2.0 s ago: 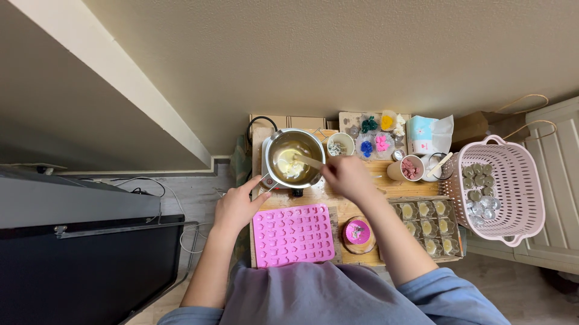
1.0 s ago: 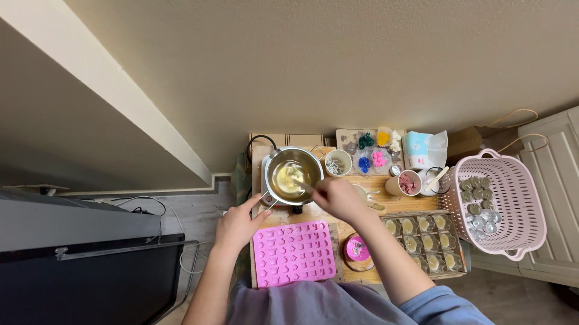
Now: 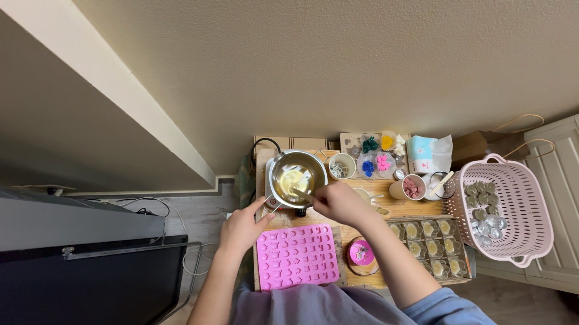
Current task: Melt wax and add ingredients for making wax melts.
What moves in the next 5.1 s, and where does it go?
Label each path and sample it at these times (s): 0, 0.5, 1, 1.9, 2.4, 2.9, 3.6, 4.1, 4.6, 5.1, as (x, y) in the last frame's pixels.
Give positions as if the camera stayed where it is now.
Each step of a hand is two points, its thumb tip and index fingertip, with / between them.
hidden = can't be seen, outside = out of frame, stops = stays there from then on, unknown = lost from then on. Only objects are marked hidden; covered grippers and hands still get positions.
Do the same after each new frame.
wooden stirring stick: (304, 196) (310, 195) (310, 195) (303, 193) (300, 193) (310, 184) (313, 185) (315, 188) (313, 196) (311, 190)
right hand: (315, 204)/(319, 205) (325, 203)/(326, 201) (319, 203)/(325, 202) (311, 202)/(317, 203) (307, 203)/(316, 204) (323, 184)/(330, 185) (318, 190)/(323, 188) (320, 193)/(324, 190) (319, 202)/(321, 199) (324, 198)/(327, 195)

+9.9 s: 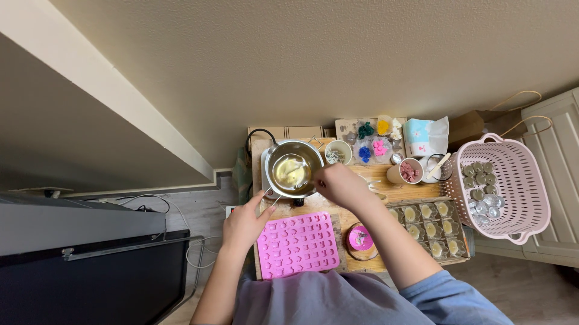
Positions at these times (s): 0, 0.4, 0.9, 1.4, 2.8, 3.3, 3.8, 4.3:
wooden stirring stick: (309, 181) (315, 176) (310, 171) (311, 170) (309, 178) (310, 183) (314, 176) (310, 175)
left hand: (273, 209)/(263, 191) (274, 208)/(262, 191) (273, 206)/(261, 189) (271, 206)/(260, 188) (272, 208)/(259, 190) (273, 208)/(260, 190) (271, 209)/(256, 192) (297, 216)/(300, 216)
right hand: (318, 185)/(319, 184) (318, 180)/(317, 178) (324, 178)/(327, 177) (326, 176)/(328, 176) (319, 184)/(329, 185) (327, 189)/(333, 188) (326, 181)/(333, 181) (320, 181)/(330, 185)

